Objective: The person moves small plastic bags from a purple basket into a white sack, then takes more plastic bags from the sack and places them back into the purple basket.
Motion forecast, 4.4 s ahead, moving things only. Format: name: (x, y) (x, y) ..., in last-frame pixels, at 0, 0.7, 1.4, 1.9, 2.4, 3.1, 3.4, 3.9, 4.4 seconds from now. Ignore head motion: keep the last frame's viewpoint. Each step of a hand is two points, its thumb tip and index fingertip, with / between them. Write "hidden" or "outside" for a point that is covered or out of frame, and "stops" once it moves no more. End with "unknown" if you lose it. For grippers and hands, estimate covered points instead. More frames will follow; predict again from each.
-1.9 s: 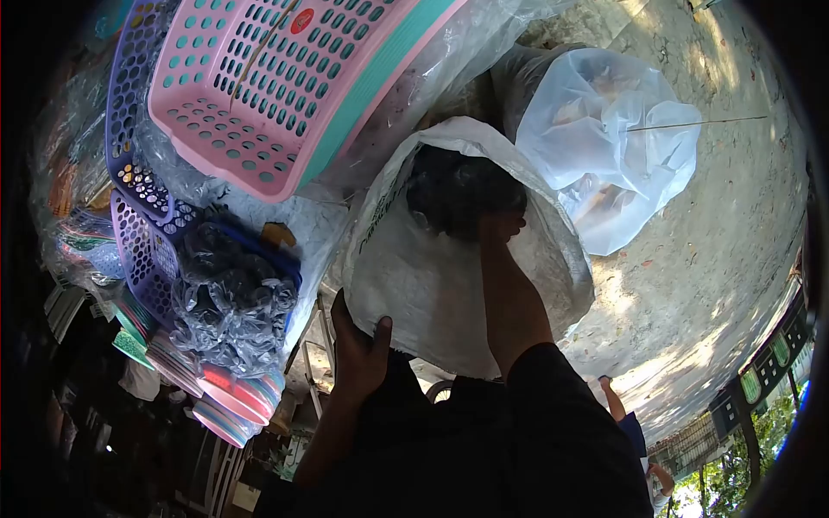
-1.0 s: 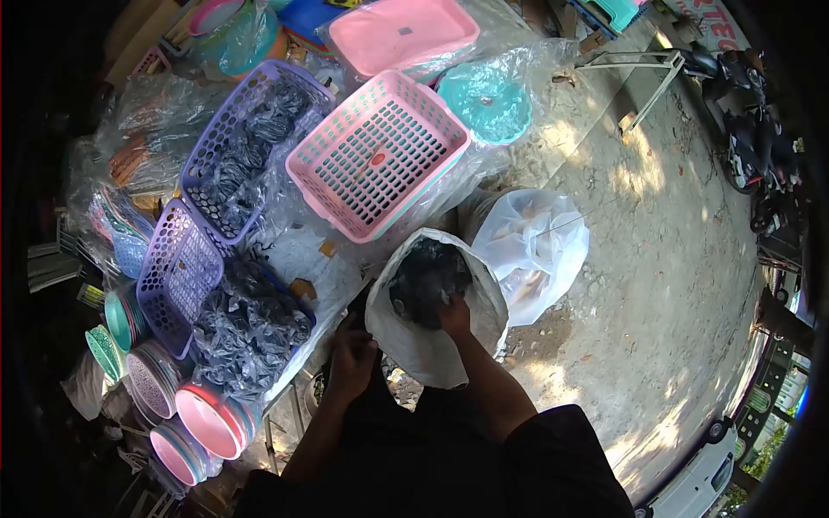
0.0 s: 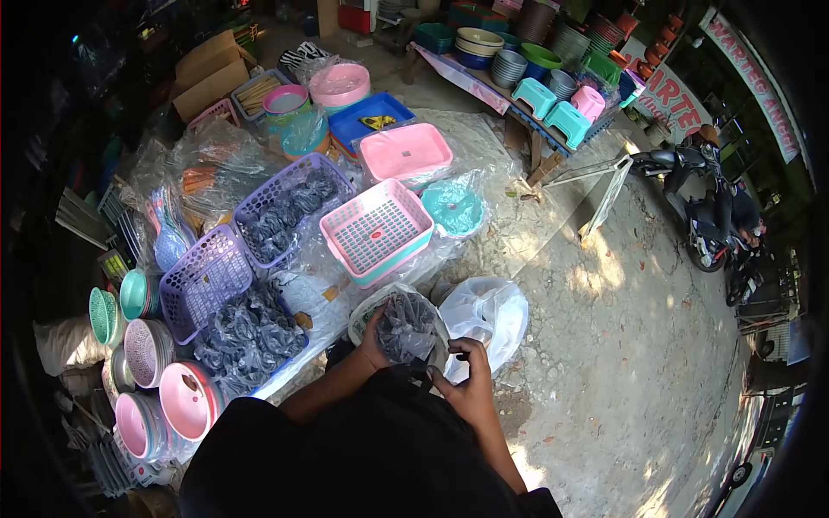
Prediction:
small plastic bag of dark items: (407, 329) (401, 333) (457, 344) (499, 357) (449, 329) (282, 194) (298, 227) (297, 230) (287, 214)
left hand: (388, 302)/(416, 301) (380, 306)/(410, 306) (437, 365)/(444, 336) (401, 339)/(405, 324) (372, 322)/(373, 309) (240, 301)/(241, 297) (246, 307)/(247, 304) (256, 303)/(257, 300) (290, 314)/(294, 310)
right hand: (434, 373)/(452, 345) (417, 364)/(440, 332) (477, 335)/(454, 322) (522, 350)/(505, 332) (462, 322)/(446, 313) (284, 204)/(286, 187) (299, 237)/(301, 220) (295, 240)/(304, 224) (290, 302)/(289, 295)

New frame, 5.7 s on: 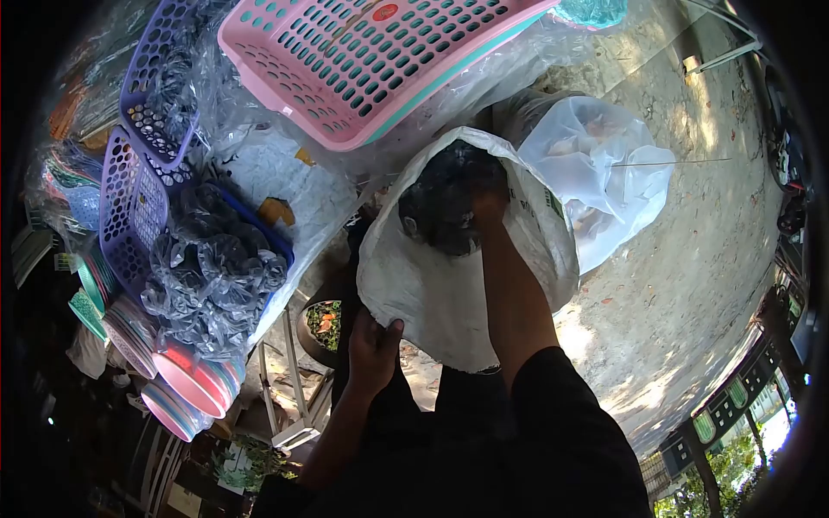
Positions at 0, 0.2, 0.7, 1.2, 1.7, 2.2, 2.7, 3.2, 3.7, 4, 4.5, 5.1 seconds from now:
small plastic bag of dark items: hidden (464, 221) (446, 212) (452, 260) (474, 265) (469, 263) (611, 301) (642, 290) (520, 330) (451, 345) (371, 323) (264, 266)
left hand: (400, 325)/(385, 300) (387, 320)/(370, 292) (340, 324)/(322, 286) (395, 358)/(448, 304) (431, 459)/(542, 456) (432, 477)/(531, 454) outside/(633, 478) outside/(620, 456) (477, 514)/(531, 425) (305, 484)/(420, 471) (186, 410)/(239, 454) (100, 316)/(112, 309)
right hand: (466, 181)/(499, 166) (471, 181)/(494, 171) (463, 223)/(465, 208) (506, 480)/(488, 504) outside outside (689, 431)/(670, 385) (698, 369)/(695, 369) outside outside outside (104, 459)/(73, 432)

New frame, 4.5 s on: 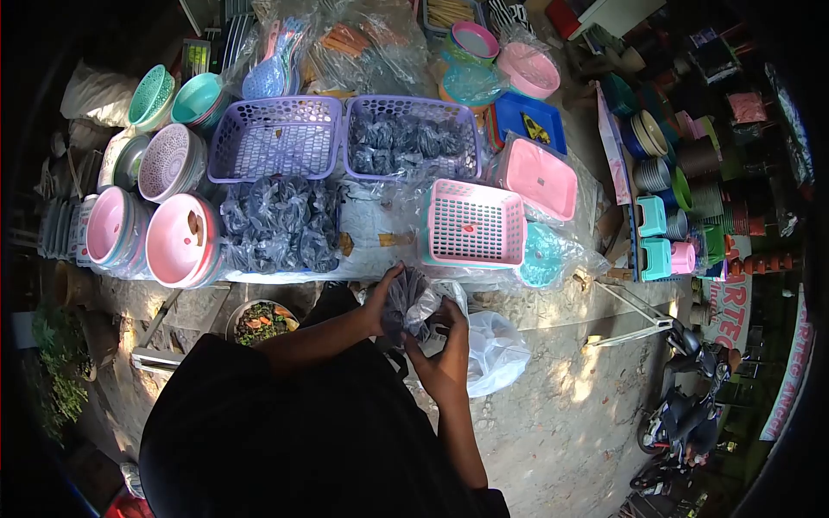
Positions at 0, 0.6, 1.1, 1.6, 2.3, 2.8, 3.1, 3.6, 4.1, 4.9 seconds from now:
small plastic bag of dark items: (409, 307) (395, 261) (382, 230) (322, 225) (317, 219) (324, 224) (324, 224) hidden hidden hidden
small plastic bag of dark items: hidden hidden hidden hidden hidden hidden hidden hidden (397, 331) (410, 319)
left hand: (402, 263)/(425, 282) (374, 203)/(406, 223) (366, 178)/(390, 184) (289, 217)/(299, 204) (276, 221)/(286, 208) (310, 215)/(315, 192) (315, 222)/(319, 196) (380, 318)/(387, 294) (381, 322)/(378, 300) (389, 320)/(394, 297)
right hand: (409, 337)/(449, 301) (390, 232)/(411, 222) (374, 193)/(387, 183) (321, 190)/(325, 185) (295, 218)/(306, 181) (308, 221)/(329, 210) (327, 229)/(350, 218) (409, 337)/(409, 344) (403, 330)/(405, 339) (408, 326)/(420, 330)

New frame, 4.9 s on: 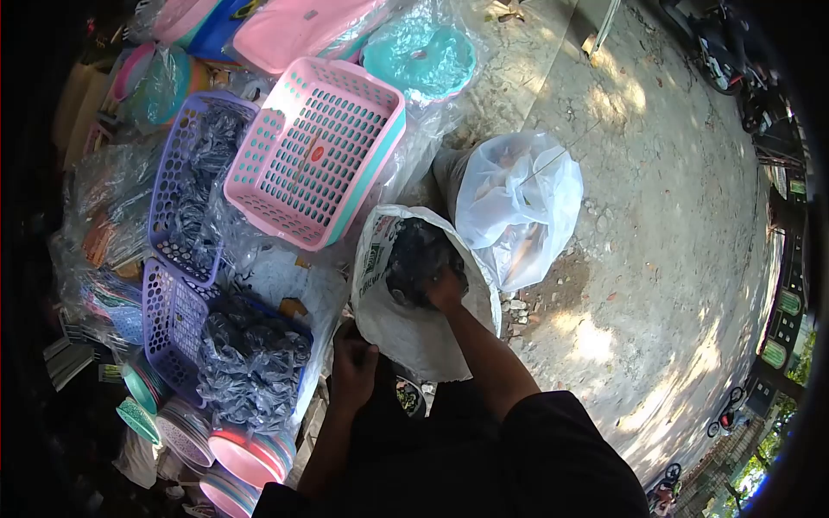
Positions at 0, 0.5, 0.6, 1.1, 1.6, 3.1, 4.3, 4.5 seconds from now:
small plastic bag of dark items: (417, 271) (449, 385) (462, 412) (502, 437) (461, 418) (549, 338) (242, 323) (179, 253)
left hand: (373, 351)/(349, 325) (398, 325)/(447, 320) (405, 336)/(482, 336) (474, 323)/(523, 356) (418, 320)/(466, 324) (406, 505)/(403, 425) (226, 337)/(248, 306) (208, 281)/(201, 268)
right hand: (424, 280)/(438, 263) (468, 454)/(485, 428) (474, 484)/(508, 454) (513, 515)/(588, 494) (488, 503)/(535, 481) (585, 301)/(525, 308) (251, 358)/(211, 292) (192, 270)/(165, 211)

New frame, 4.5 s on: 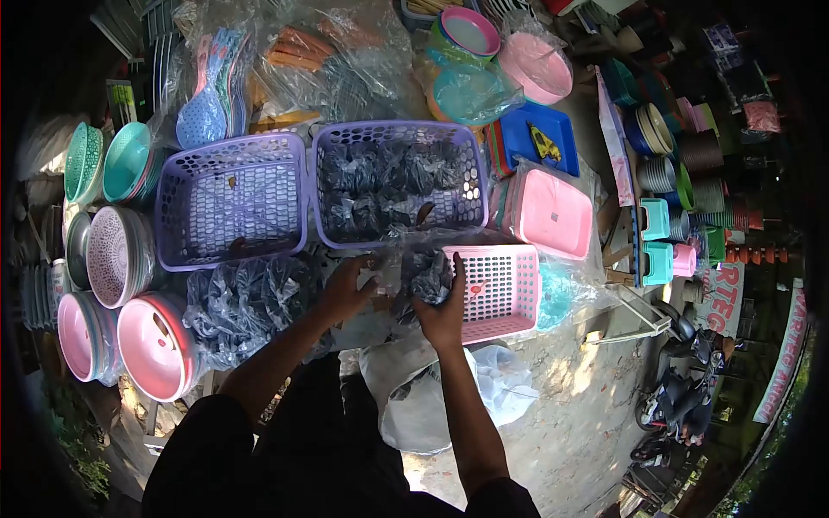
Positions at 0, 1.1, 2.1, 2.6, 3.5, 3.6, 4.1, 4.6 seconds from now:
small plastic bag of dark items: (426, 277) (407, 209) hidden hidden hidden hidden hidden hidden
small plastic bag of dark items: hidden hidden hidden (380, 368) (425, 384) (439, 405) (494, 491) (496, 471)
left hand: (379, 282)/(373, 258) (369, 252)/(367, 238) (375, 337)/(362, 313) (387, 415)/(384, 390) (393, 425)/(391, 397) (409, 427)/(409, 398) (489, 447)/(509, 457) (504, 446)/(522, 458)
right hand: (417, 294)/(460, 256) (414, 219)/(425, 200) (417, 390)/(421, 385) (385, 375)/(386, 382) (415, 400)/(427, 397) (433, 419)/(446, 416) outside/(527, 510) outside/(523, 510)

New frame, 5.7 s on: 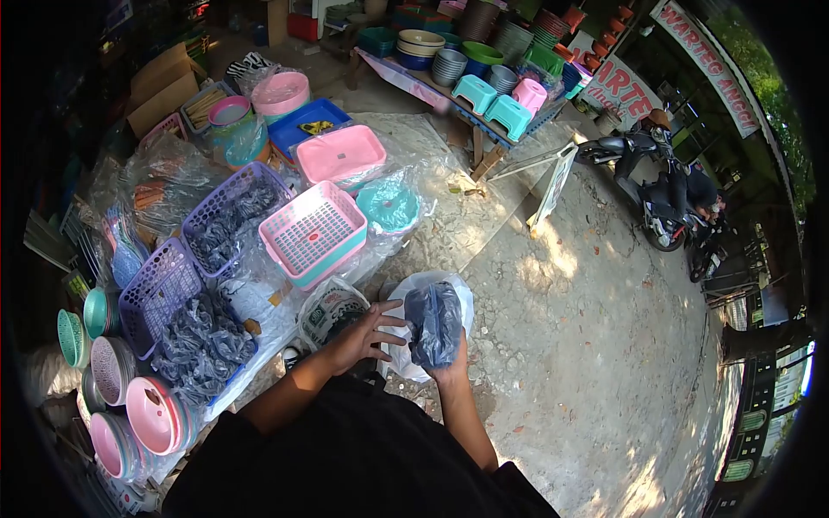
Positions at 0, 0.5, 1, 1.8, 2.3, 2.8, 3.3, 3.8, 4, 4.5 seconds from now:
small plastic bag of dark items: (434, 324) (444, 330) (410, 321) (250, 277) (240, 188) (268, 210) (272, 211) (253, 196) hidden hidden
left hand: (373, 303)/(400, 306) (329, 301)/(352, 308) (300, 302)/(322, 311) (240, 275)/(260, 279) (240, 252)/(233, 258) (241, 251)/(235, 257) (241, 250)/(236, 256) (237, 245)/(233, 253) (239, 257)/(232, 257) (302, 331)/(295, 316)
right hand: (452, 317)/(432, 304) (449, 327)/(440, 312) (422, 309)/(404, 299) (248, 290)/(257, 255) (239, 198)/(245, 174) (272, 214)/(275, 201) (276, 215)/(280, 204) (267, 244)/(267, 236) (315, 321)/(319, 321) (349, 351)/(363, 349)

